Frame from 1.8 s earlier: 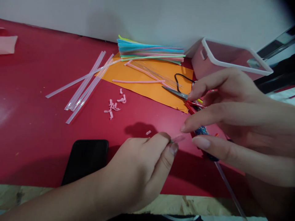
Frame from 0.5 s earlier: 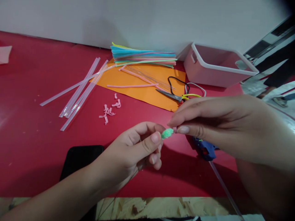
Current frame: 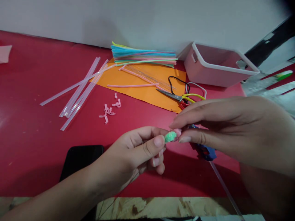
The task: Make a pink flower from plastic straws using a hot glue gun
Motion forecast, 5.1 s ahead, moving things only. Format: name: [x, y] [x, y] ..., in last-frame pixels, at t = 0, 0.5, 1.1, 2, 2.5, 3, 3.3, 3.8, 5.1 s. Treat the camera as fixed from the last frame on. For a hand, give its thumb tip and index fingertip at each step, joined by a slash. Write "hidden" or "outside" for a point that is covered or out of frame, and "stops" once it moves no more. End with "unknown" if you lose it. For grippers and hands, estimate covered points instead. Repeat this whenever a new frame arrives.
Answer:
green and pink flower bud on wire stem: [171, 136] [171, 138] [141, 107] [151, 117] [163, 131] [162, 130] [163, 133] [167, 139] [171, 144]
small pink petal piece: hidden hidden hidden [163, 137] [175, 147] [174, 148] [169, 140] [172, 145] [175, 147]
left hand: [167, 139]/[170, 145] [168, 140]/[169, 145] [140, 108]/[144, 111] [148, 122]/[146, 128] [160, 135]/[161, 141] [158, 133]/[160, 139] [161, 136]/[160, 142] [167, 141]/[164, 150] [169, 147]/[166, 154]
right hand: [178, 137]/[171, 134] [177, 137]/[171, 138] [165, 129]/[174, 139] [170, 137]/[162, 139] [177, 146]/[177, 144] [177, 150]/[176, 146] [177, 150]/[177, 146] [177, 146]/[174, 146] [178, 151]/[178, 149]

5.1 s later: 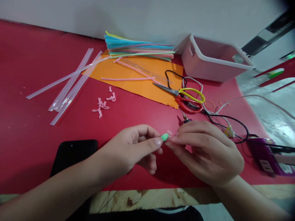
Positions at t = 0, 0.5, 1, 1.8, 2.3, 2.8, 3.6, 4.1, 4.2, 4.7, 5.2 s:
green and pink flower bud on wire stem: [165, 137] [165, 136] [167, 139] [169, 142] [139, 106] [144, 110] [154, 120] [155, 121] [155, 121] [160, 127] [163, 131]
small pink petal piece: hidden hidden hidden hidden [144, 140] [147, 142] [161, 140] [165, 146] [170, 139] [174, 143] [171, 138]
left hand: [164, 140]/[160, 146] [164, 138]/[159, 145] [167, 142]/[162, 147] [169, 145]/[163, 150] [136, 112]/[135, 114] [142, 115]/[140, 118] [157, 127]/[154, 124] [159, 127]/[156, 124] [158, 128]/[155, 122] [162, 131]/[157, 127] [162, 136]/[161, 131]
right hand: [172, 143]/[172, 141] [173, 144]/[172, 139] [175, 142]/[174, 141] [173, 145]/[174, 144] [159, 140]/[151, 136] [153, 142]/[148, 147] [165, 141]/[165, 138] [167, 146]/[171, 145] [168, 146]/[169, 138] [174, 146]/[175, 140] [176, 141]/[177, 138]

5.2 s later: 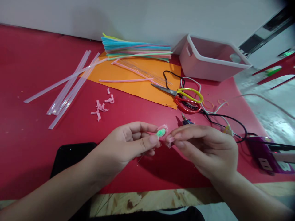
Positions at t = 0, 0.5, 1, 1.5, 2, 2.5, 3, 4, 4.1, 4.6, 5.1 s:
green and pink flower bud on wire stem: [161, 133] [164, 140] [165, 142] [164, 139] [164, 138] [163, 137] [154, 122] [159, 133] [159, 134] stops
left hand: [160, 138]/[159, 133] [165, 145]/[166, 138] [166, 147]/[168, 139] [166, 143]/[168, 137] [166, 143]/[166, 136] [164, 144]/[164, 135] [153, 127]/[155, 120] [160, 136]/[160, 132] [160, 138]/[160, 133] [161, 140]/[162, 136] [162, 141]/[161, 138]
right hand: [174, 142]/[176, 140] [180, 141]/[172, 147] [181, 149]/[171, 150] [171, 144]/[172, 135] [167, 144]/[172, 138] [174, 140]/[172, 138] [154, 148]/[150, 149] [176, 136]/[166, 138] [177, 137]/[164, 139] [172, 140]/[165, 138] [167, 140]/[167, 136]

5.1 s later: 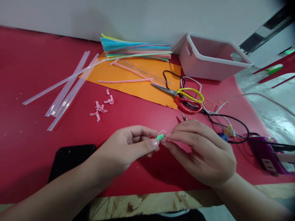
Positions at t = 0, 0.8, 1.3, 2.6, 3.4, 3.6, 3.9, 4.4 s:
green and pink flower bud on wire stem: [160, 137] [161, 134] [164, 138] [170, 143] [170, 146] [169, 144] [154, 121] [139, 106]
left hand: [162, 142]/[161, 139] [161, 138]/[161, 131] [163, 144]/[163, 137] [169, 151]/[170, 139] [172, 154]/[166, 144] [171, 149]/[164, 138] [154, 126]/[149, 119] [139, 113]/[136, 106]
right hand: [167, 141]/[167, 138] [170, 142]/[173, 140] [172, 144]/[170, 144] [168, 147]/[173, 133] [171, 150]/[171, 139] [170, 148]/[169, 135] [207, 115]/[201, 105] [206, 112]/[200, 109]

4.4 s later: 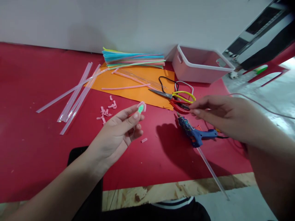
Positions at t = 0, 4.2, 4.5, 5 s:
green and pink flower bud on wire stem: [141, 109] [146, 116] [132, 104] [142, 110]
blue hot glue gun: [191, 132] hidden [184, 130] [184, 127]
small pink petal piece: [144, 141] [144, 141] [144, 141] [151, 132]
left hand: [141, 115]/[138, 109] [151, 122]/[128, 129] [135, 108]/[126, 115] [145, 117]/[133, 113]

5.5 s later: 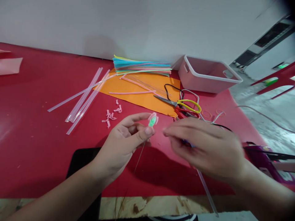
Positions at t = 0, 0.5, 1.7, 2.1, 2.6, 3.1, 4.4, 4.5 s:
green and pink flower bud on wire stem: [152, 122] [158, 129] [162, 137] [164, 140] [165, 143] [140, 113] [155, 125] [155, 126]
left hand: [155, 128]/[149, 117] [162, 135]/[154, 124] [166, 145]/[163, 130] [168, 147]/[165, 132] [170, 152]/[166, 135] [143, 116]/[141, 112] [158, 130]/[155, 123] [159, 132]/[155, 124]
right hand: [173, 140]/[162, 137] [171, 128]/[168, 129] [174, 130]/[170, 124] [170, 138]/[167, 131] [168, 141]/[168, 138] [155, 138]/[150, 139] [172, 123]/[175, 121] [172, 124]/[171, 126]

